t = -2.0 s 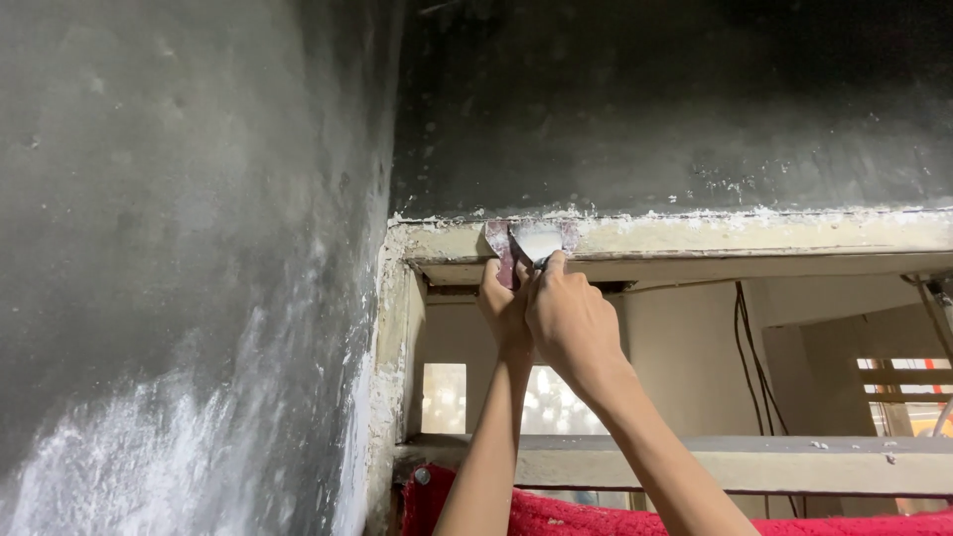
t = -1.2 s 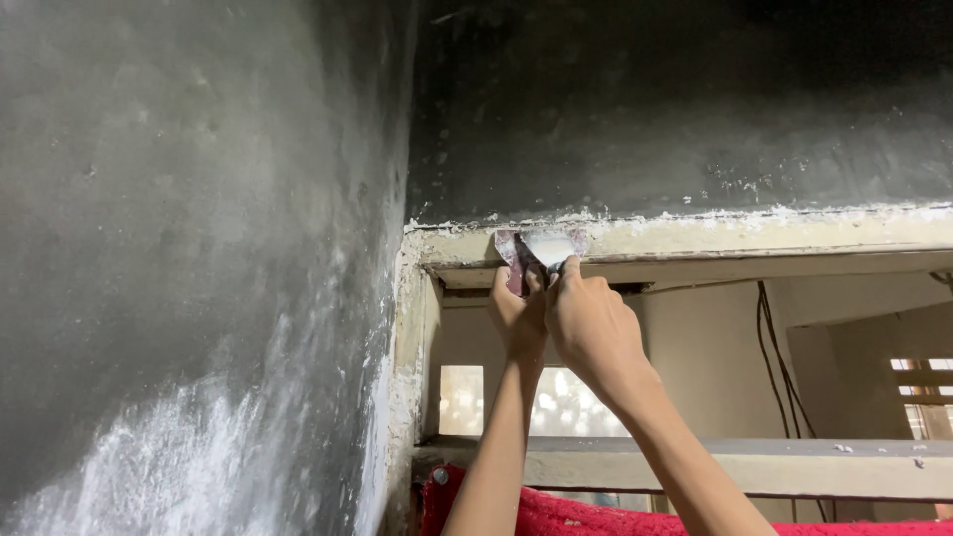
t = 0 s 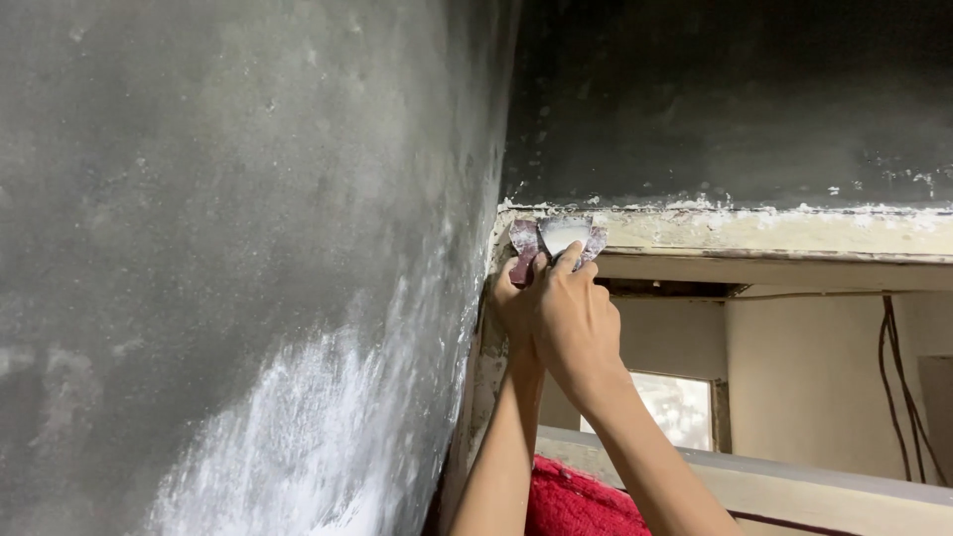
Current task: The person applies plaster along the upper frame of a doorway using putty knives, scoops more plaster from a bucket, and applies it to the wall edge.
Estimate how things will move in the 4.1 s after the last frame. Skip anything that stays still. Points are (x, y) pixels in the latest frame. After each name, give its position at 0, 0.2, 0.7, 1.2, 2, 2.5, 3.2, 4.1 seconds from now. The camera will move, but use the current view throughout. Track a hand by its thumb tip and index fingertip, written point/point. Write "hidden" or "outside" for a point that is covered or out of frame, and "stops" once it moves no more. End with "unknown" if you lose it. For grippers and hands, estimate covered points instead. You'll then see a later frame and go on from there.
metal putty knife with black and yellow handle: (564, 247) (550, 246) (550, 244) (548, 248) outside outside hidden hidden
maroon plastic scraper: (526, 247) (515, 247) (522, 249) (581, 258) outside hidden hidden hidden
left hand: (541, 265)/(555, 267) (524, 265)/(551, 265) (518, 259)/(566, 247) (518, 268)/(553, 262) outside unknown
right hand: (549, 298)/(587, 243) (538, 293)/(574, 240) (541, 284)/(573, 238) (538, 290)/(566, 243) outside unknown

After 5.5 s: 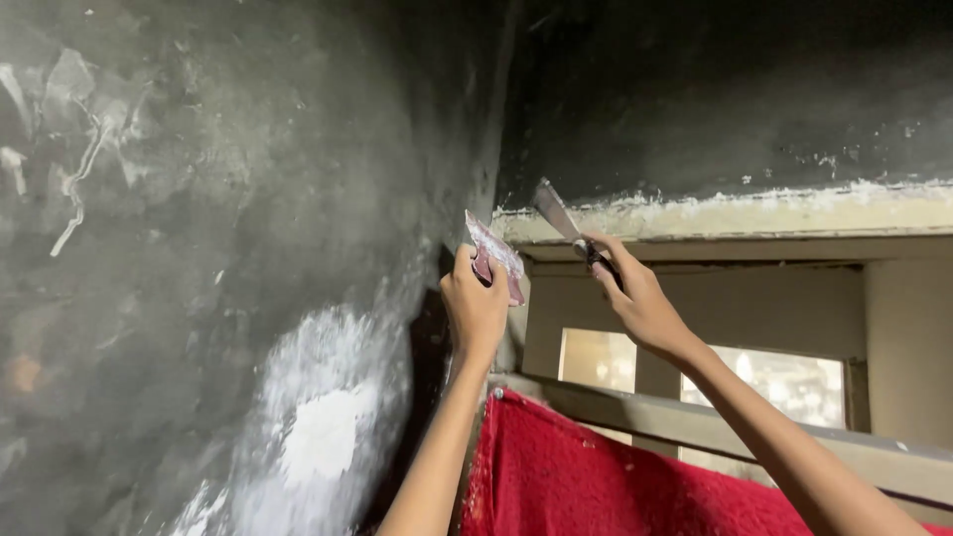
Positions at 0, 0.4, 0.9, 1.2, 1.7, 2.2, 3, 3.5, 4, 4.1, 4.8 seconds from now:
metal putty knife with black and yellow handle: (575, 237) (566, 231) (559, 227) (573, 217) (586, 207) (559, 218) (598, 215) (605, 241) (660, 357) (669, 421) outside
maroon plastic scraper: (494, 256) (498, 241) (497, 233) (500, 236) (503, 228) (496, 229) (504, 247) (513, 261) (555, 346) (565, 390) outside
left hand: (494, 254)/(482, 258) (494, 244)/(493, 254) (492, 237)/(488, 246) (493, 238)/(488, 248) (499, 239)/(493, 245) (499, 245)/(485, 234) (502, 258)/(496, 257) (510, 270)/(506, 268) (553, 361)/(544, 357) (562, 412)/(551, 395) outside
right hand: (596, 271)/(588, 233) (625, 254)/(585, 216) (616, 244)/(572, 212) (621, 216)/(572, 198) (621, 223)/(594, 192) (595, 224)/(570, 198) (647, 232)/(616, 195) (640, 280)/(623, 228) (672, 411)/(694, 368) (680, 482)/(700, 439) unknown

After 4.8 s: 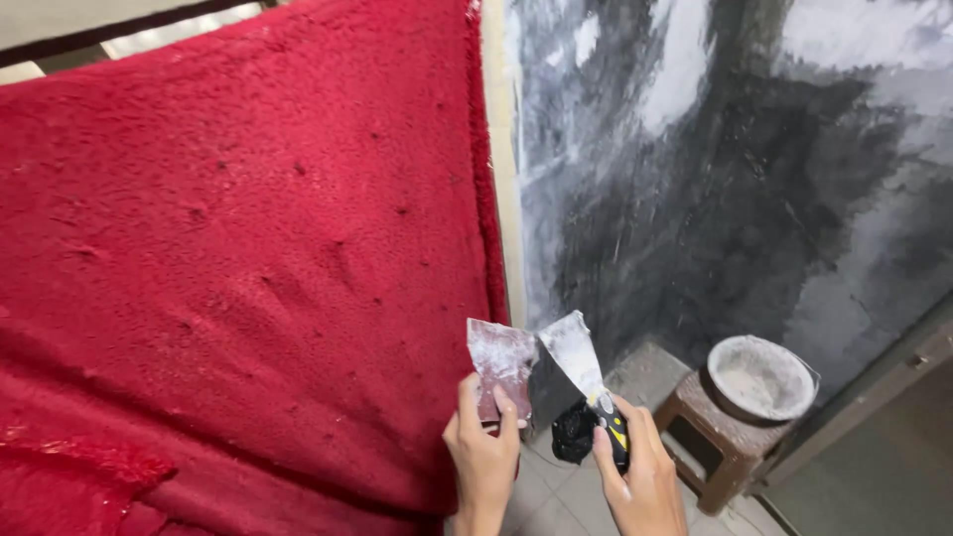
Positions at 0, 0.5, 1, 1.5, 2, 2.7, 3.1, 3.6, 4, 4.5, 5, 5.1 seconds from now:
metal putty knife with black and yellow handle: (591, 384) (831, 503) (942, 472) (890, 393) (809, 363) (798, 369) (812, 371) (809, 371) (809, 368) (820, 369) (860, 348) (867, 349)
maroon plastic scraper: (502, 366) (746, 439) (849, 402) (790, 353) (763, 324) (759, 324) (760, 321) (761, 334) (760, 343) (767, 344) (796, 303) (798, 302)
plaster-coated bucket: (759, 381) (759, 381) (759, 381) (759, 381) (792, 366) (807, 357) (811, 346) (815, 348) (813, 349) (824, 341) (844, 271) (844, 271)
left hand: (502, 391)/(486, 373) (746, 459)/(739, 442) (849, 409)/(833, 396) (786, 351)/(776, 352) (755, 326)/(753, 323) (760, 329)/(753, 327) (761, 329)/(753, 321) (762, 341)/(753, 346) (762, 351)/(750, 348) (769, 349)/(761, 353) (789, 298)/(781, 300) (785, 298)/(782, 302)
right hand: (598, 429)/(610, 396) outside/(849, 526) outside (911, 408)/(917, 415) (814, 364)/(827, 372) (811, 374)/(821, 378) (824, 379)/(835, 379) (820, 376)/(832, 378) (818, 374)/(831, 377) (831, 372)/(846, 383) (877, 352)/(878, 368) (885, 354)/(884, 370)

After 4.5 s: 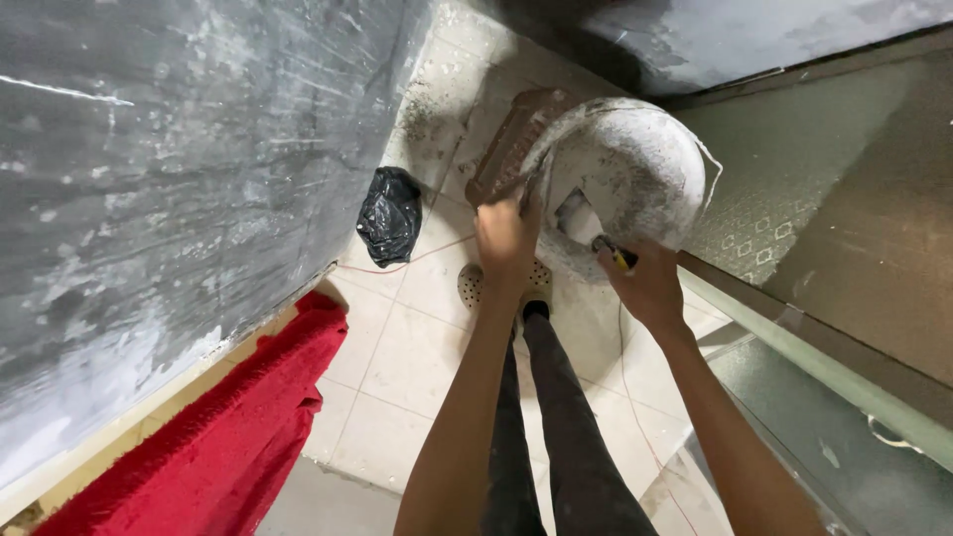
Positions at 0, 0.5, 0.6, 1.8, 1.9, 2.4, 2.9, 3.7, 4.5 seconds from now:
metal putty knife with black and yellow handle: (593, 235) (637, 277) (642, 289) (419, 298) (403, 300) (343, 272) (311, 268) (319, 277) (333, 277)
maroon plastic scraper: (536, 182) (551, 242) (552, 249) (343, 352) (344, 344) (331, 308) (329, 309) (324, 310) (325, 316)
plaster-coated bucket: (614, 188) (413, 301) stops
left hand: (534, 198)/(525, 197) (538, 238)/(530, 224) (527, 251)/(528, 238) (341, 365)/(335, 359) (342, 357)/(336, 350) (328, 321)/(319, 319) (328, 320)/(325, 316) (332, 325)/(327, 317) (335, 328)/(333, 318)
right hand: (601, 252)/(617, 256) (649, 305)/(641, 318) (655, 319)/(645, 332) (437, 318)/(438, 322) (413, 313)/(416, 319) (347, 275)/(355, 288) (309, 265)/(311, 276) (317, 285)/(324, 292) (330, 285)/(337, 286)

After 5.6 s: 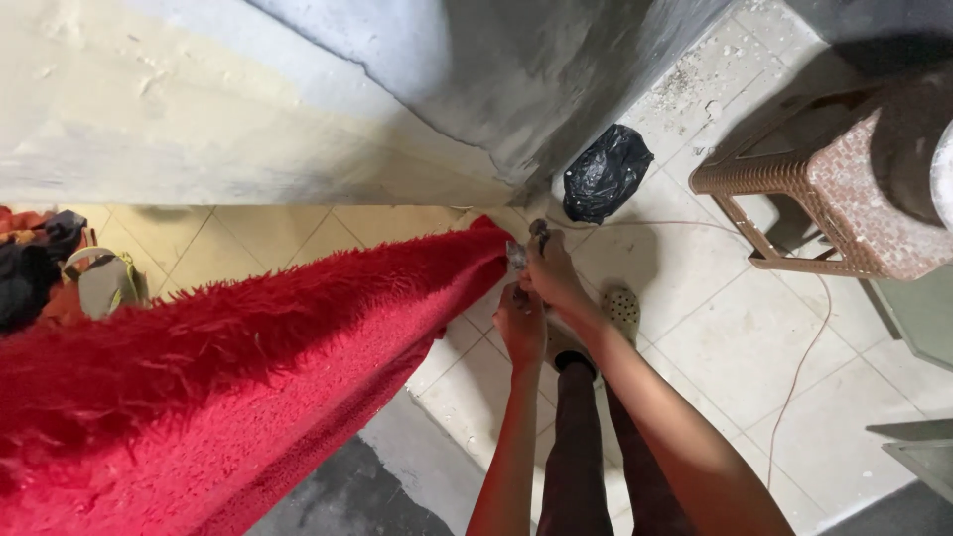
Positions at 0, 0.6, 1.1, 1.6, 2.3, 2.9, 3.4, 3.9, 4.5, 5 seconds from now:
metal putty knife with black and yellow handle: (538, 226) (537, 222) (544, 224) (547, 227) (516, 215) (533, 236) (563, 244) (724, 306) (820, 263) (753, 209)
maroon plastic scraper: (517, 265) (521, 275) (524, 275) (526, 278) (528, 299) (532, 299) (546, 295) (669, 291) (820, 192) (754, 98)
left hand: (532, 288)/(527, 282) (533, 292)/(528, 290) (532, 294)/(528, 290) (534, 299)/(530, 293) (536, 304)/(532, 302) (538, 308)/(536, 300) (543, 310)/(541, 305) (635, 303)/(624, 301) (740, 223)/(727, 212) (703, 134)/(699, 127)
right hand: (529, 236)/(538, 239) (530, 231)/(530, 242) (535, 234)/(538, 238) (534, 239)/(535, 242) (505, 227)/(508, 232) (526, 250)/(529, 251) (562, 263)/(567, 253) (736, 346)/(728, 333) (823, 302)/(819, 308) (765, 227)/(770, 229)

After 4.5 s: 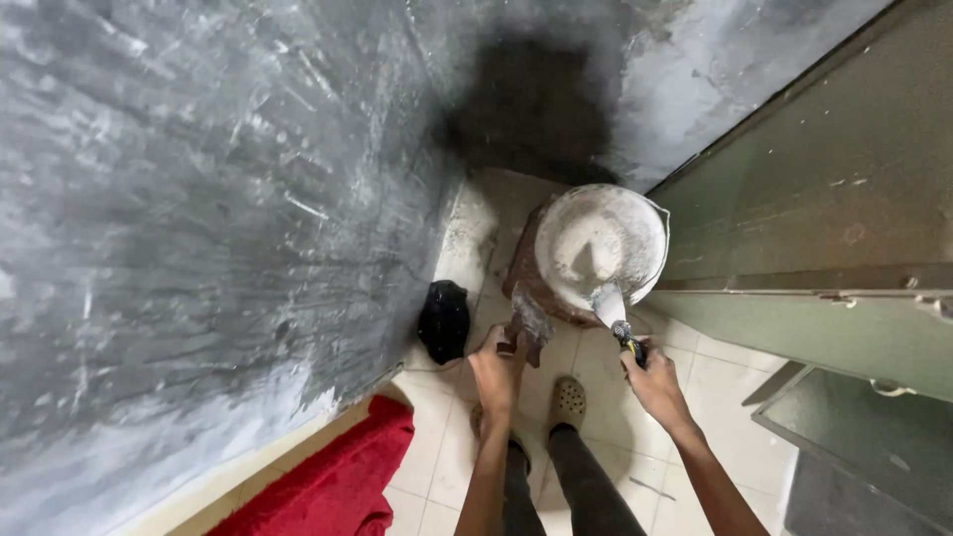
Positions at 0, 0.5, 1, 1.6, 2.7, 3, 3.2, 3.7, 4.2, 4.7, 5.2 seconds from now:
metal putty knife with black and yellow handle: (616, 322) (568, 290) (546, 260) (540, 259) (528, 255) (531, 251) (529, 244) (539, 255) (557, 252) (560, 258) (542, 259)
maroon plastic scraper: (529, 323) (498, 230) (503, 198) (504, 177) (516, 152) stops
plaster-coated bucket: (600, 247) (600, 247) (540, 241) (543, 229) (545, 221) (547, 219) (547, 214) (549, 214) (552, 217) (561, 218) (562, 219)
left hand: (523, 334)/(515, 327) (502, 261)/(500, 256) (485, 245)/(494, 219) (498, 235)/(495, 212) (490, 211)/(481, 199) (495, 209)/(484, 197) (495, 206)/(485, 194) (500, 202)/(487, 191) (503, 205)/(492, 195) (511, 203)/(501, 194) (512, 205)/(501, 196)
right hand: (625, 352)/(631, 353) (579, 303)/(586, 301) (548, 271)/(558, 273) (553, 270)/(554, 259) (529, 264)/(538, 264) (533, 256)/(542, 259) (534, 250)/(532, 246) (548, 259)/(546, 257) (568, 267)/(571, 277) (565, 274)/(562, 267) (550, 282)/(547, 270)

